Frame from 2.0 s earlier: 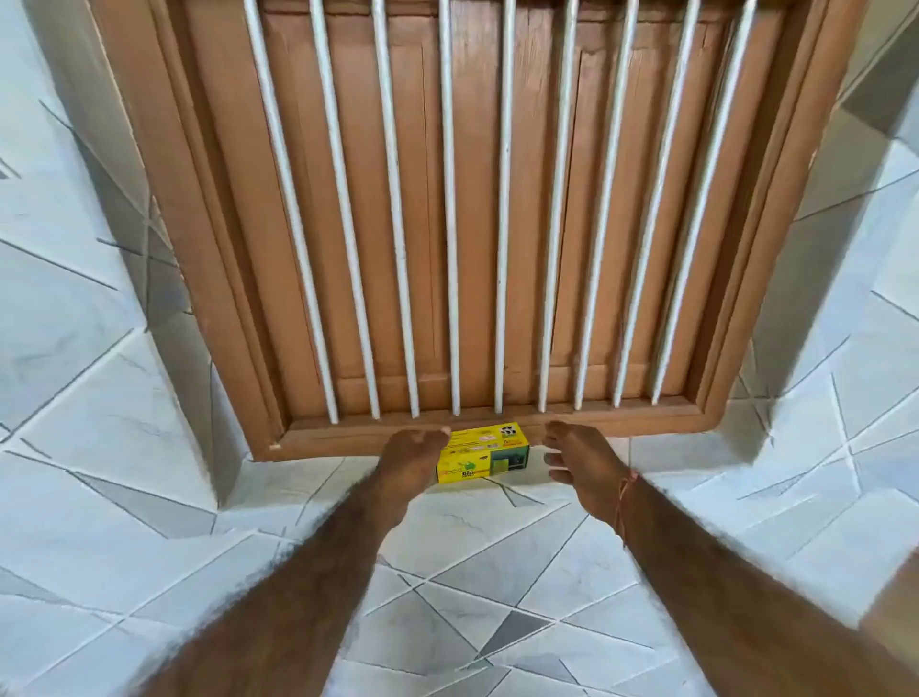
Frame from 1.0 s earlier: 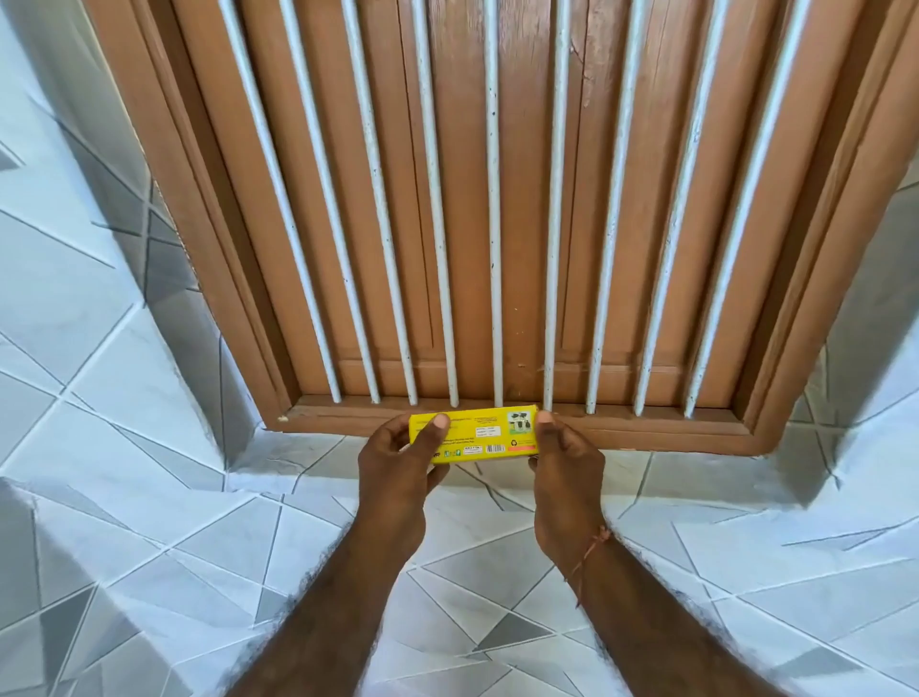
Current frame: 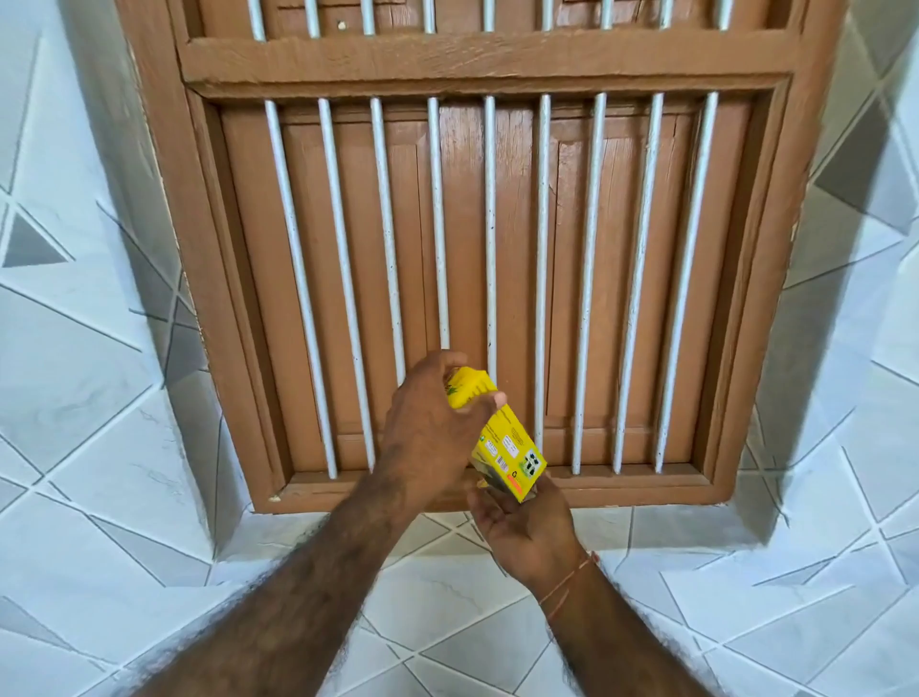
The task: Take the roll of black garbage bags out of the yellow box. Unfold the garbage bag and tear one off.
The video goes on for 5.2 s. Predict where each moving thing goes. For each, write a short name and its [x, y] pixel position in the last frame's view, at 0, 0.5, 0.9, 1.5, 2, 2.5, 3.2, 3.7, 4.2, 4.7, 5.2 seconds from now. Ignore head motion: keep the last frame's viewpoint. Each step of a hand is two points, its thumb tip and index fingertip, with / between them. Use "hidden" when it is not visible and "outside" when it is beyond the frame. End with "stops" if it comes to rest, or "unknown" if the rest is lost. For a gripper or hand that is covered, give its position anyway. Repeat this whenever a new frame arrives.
yellow cardboard box: [495, 435] [397, 431] [421, 514] stops
roll of black garbage bags: hidden [556, 498] [576, 522] [515, 552] [491, 571] outside outside hidden hidden hidden hidden
single black garbage bag: hidden hidden hidden hidden hidden [465, 639] outside hidden hidden hidden hidden
left hand: [498, 387]/[465, 352] [379, 383]/[366, 394] [406, 480]/[400, 508] [516, 552]/[513, 546] [451, 542]/[456, 577] [381, 590]/[401, 609] outside outside outside outside outside
right hand: [522, 463]/[491, 462] [561, 488]/[553, 487] [597, 507]/[587, 509] [515, 506]/[517, 524] [469, 552]/[458, 547] [566, 636]/[526, 623] outside unknown

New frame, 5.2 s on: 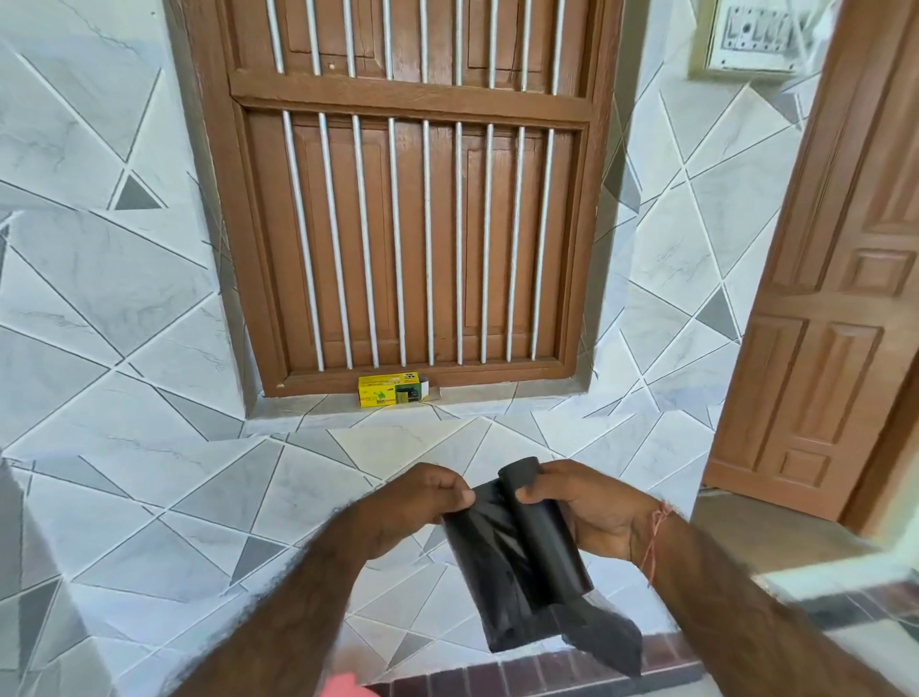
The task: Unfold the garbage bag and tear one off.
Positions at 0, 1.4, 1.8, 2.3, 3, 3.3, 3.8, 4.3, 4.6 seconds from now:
roll of black garbage bags: [546, 530] [524, 538] [519, 536] [509, 522] [528, 537] [437, 584] [380, 561] [397, 528] [397, 527]
single black garbage bag: [505, 589] [448, 586] [451, 597] [449, 590] [318, 664] outside outside outside [256, 629]
left hand: [477, 492]/[476, 512] [470, 503]/[456, 517] [471, 499]/[455, 520] [458, 472]/[456, 495] [293, 590]/[282, 608] outside/[156, 676] outside [180, 670]/[162, 650] [234, 567]/[222, 579]
right hand: [515, 503]/[502, 498] [485, 491]/[476, 489] [478, 486]/[474, 486] [477, 465]/[473, 466] [501, 491]/[509, 493] [435, 554]/[437, 548] [372, 538]/[378, 529] [390, 503]/[399, 494] [387, 500]/[403, 484]

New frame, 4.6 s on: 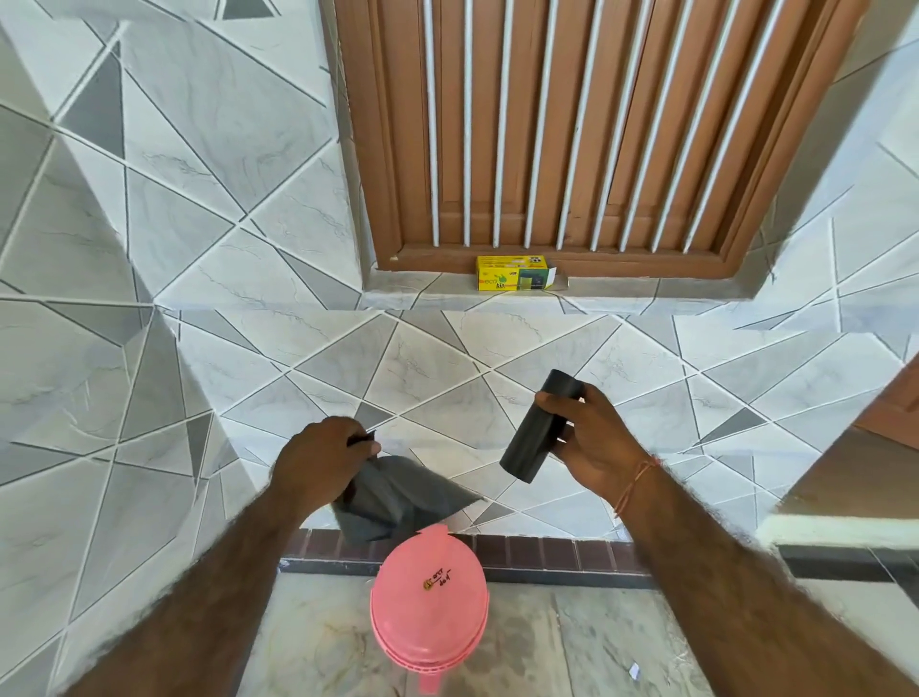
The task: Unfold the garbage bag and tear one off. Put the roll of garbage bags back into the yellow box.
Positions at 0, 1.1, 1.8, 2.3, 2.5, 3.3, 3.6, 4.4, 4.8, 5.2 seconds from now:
yellow cardboard box: [513, 273] [513, 273] [517, 266] [535, 262] [534, 246] [549, 233] [549, 227] [550, 233] [545, 272] [547, 273]
roll of black garbage bags: [541, 427] [566, 322] [607, 254] [594, 225] [585, 230] hidden hidden hidden hidden hidden
single black garbage bag: [399, 499] [490, 443] [504, 331] [494, 321] [492, 311] [496, 299] [496, 299] [501, 305] [488, 291] [483, 282]
left hand: [376, 440]/[365, 449] [424, 352]/[446, 347] [530, 271]/[553, 256] [540, 274]/[552, 234] [541, 259]/[547, 213] [550, 245]/[560, 207] [552, 244]/[559, 202] [559, 243]/[555, 193] [506, 208]/[491, 196] [488, 185]/[489, 188]
right hand: [534, 397]/[547, 382] [572, 307]/[583, 306] [615, 239]/[625, 242] [601, 210]/[613, 215] [591, 216]/[605, 219] [578, 224]/[582, 220] [567, 213]/[565, 216] [559, 232]/[558, 231] [578, 250]/[582, 267] [570, 263]/[583, 273]

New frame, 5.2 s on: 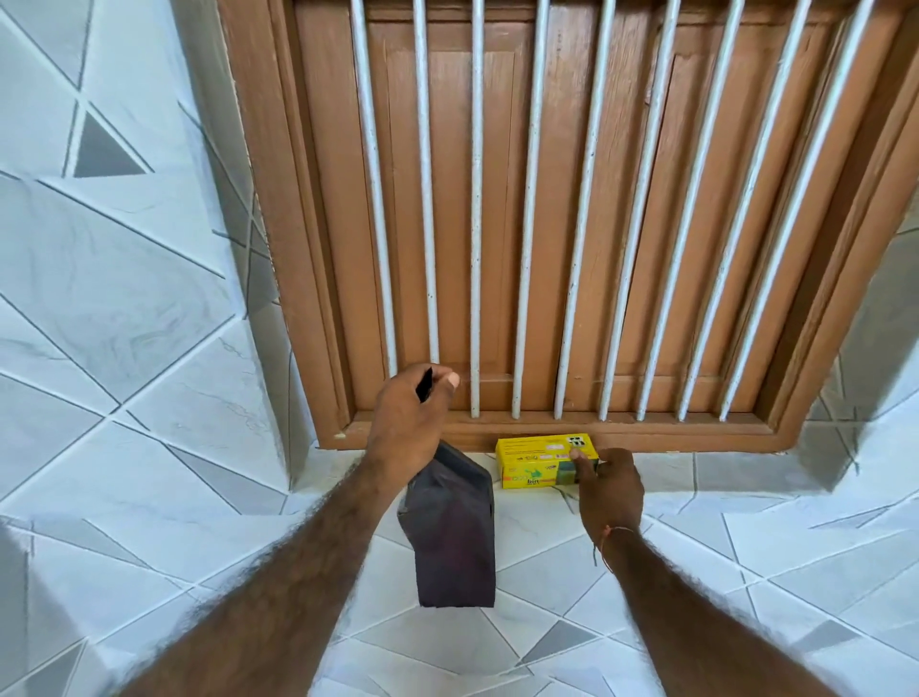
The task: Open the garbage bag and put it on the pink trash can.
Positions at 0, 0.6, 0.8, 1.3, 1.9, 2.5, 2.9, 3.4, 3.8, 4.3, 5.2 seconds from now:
single black garbage bag: [451, 522] [453, 497] [457, 509] outside outside hidden hidden hidden hidden hidden hidden
left hand: [455, 374]/[458, 373] [461, 304]/[476, 315] [450, 264]/[442, 280] outside outside outside unknown
right hand: [576, 449]/[595, 460] [477, 594]/[485, 594] [506, 604]/[498, 609] [571, 689]/outside outside unknown

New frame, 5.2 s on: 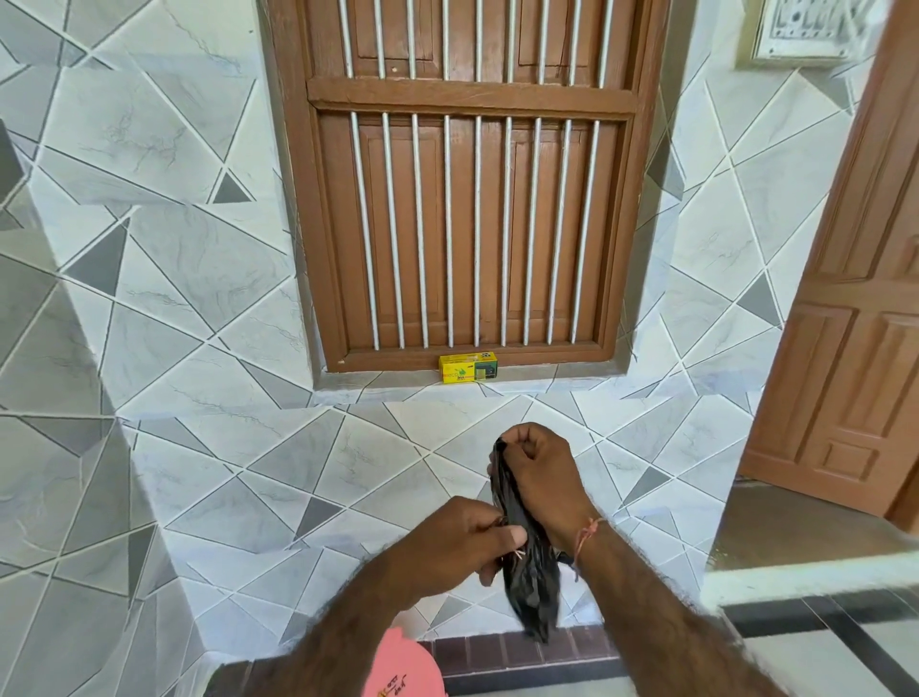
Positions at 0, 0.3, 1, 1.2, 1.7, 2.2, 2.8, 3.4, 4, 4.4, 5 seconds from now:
single black garbage bag: [526, 553] [485, 496] [471, 507] [477, 506] [467, 524] [496, 546] [459, 545] [481, 548] [488, 517] [507, 552] [500, 666]
left hand: [522, 530]/[507, 563] [473, 493]/[451, 509] [405, 505]/[420, 499] [402, 502]/[404, 483] [388, 571]/[393, 544] [405, 587]/[406, 559] [377, 510]/[379, 495] [333, 545]/[357, 525] [347, 513]/[354, 520] [367, 557]/[378, 538] [345, 586]/[342, 560]
right hand: [508, 449]/[499, 448] [515, 444]/[530, 442] [536, 475]/[525, 489] [541, 485]/[532, 479] [533, 521]/[528, 503] [573, 534]/[557, 510] [562, 554]/[560, 547] [609, 538]/[596, 522] [609, 522]/[626, 524] [613, 509]/[616, 494] [606, 600]/[621, 605]

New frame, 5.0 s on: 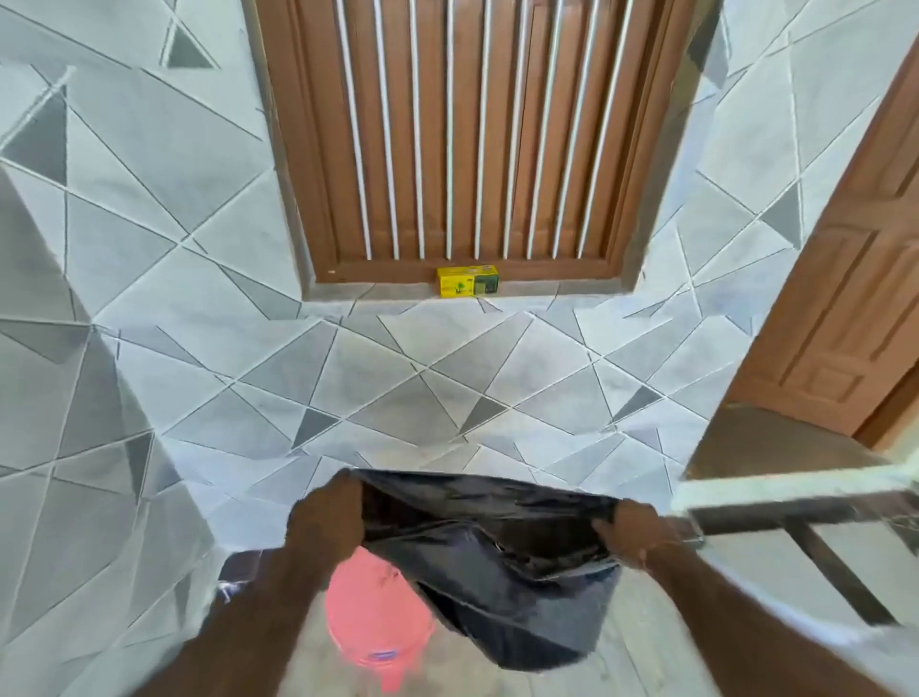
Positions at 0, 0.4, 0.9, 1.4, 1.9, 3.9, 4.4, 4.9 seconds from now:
single black garbage bag: [495, 560] [483, 512] [439, 524] [339, 512] [287, 493] hidden [378, 579] [378, 597]
left hand: [344, 490]/[340, 466] [368, 489]/[359, 476] [334, 521]/[334, 471] [214, 569]/[219, 517] [174, 550]/[181, 503] unknown
right hand: [600, 505]/[612, 509] [588, 500]/[595, 480] [547, 515]/[547, 462] [437, 535]/[447, 482] [370, 490]/[382, 504] unknown

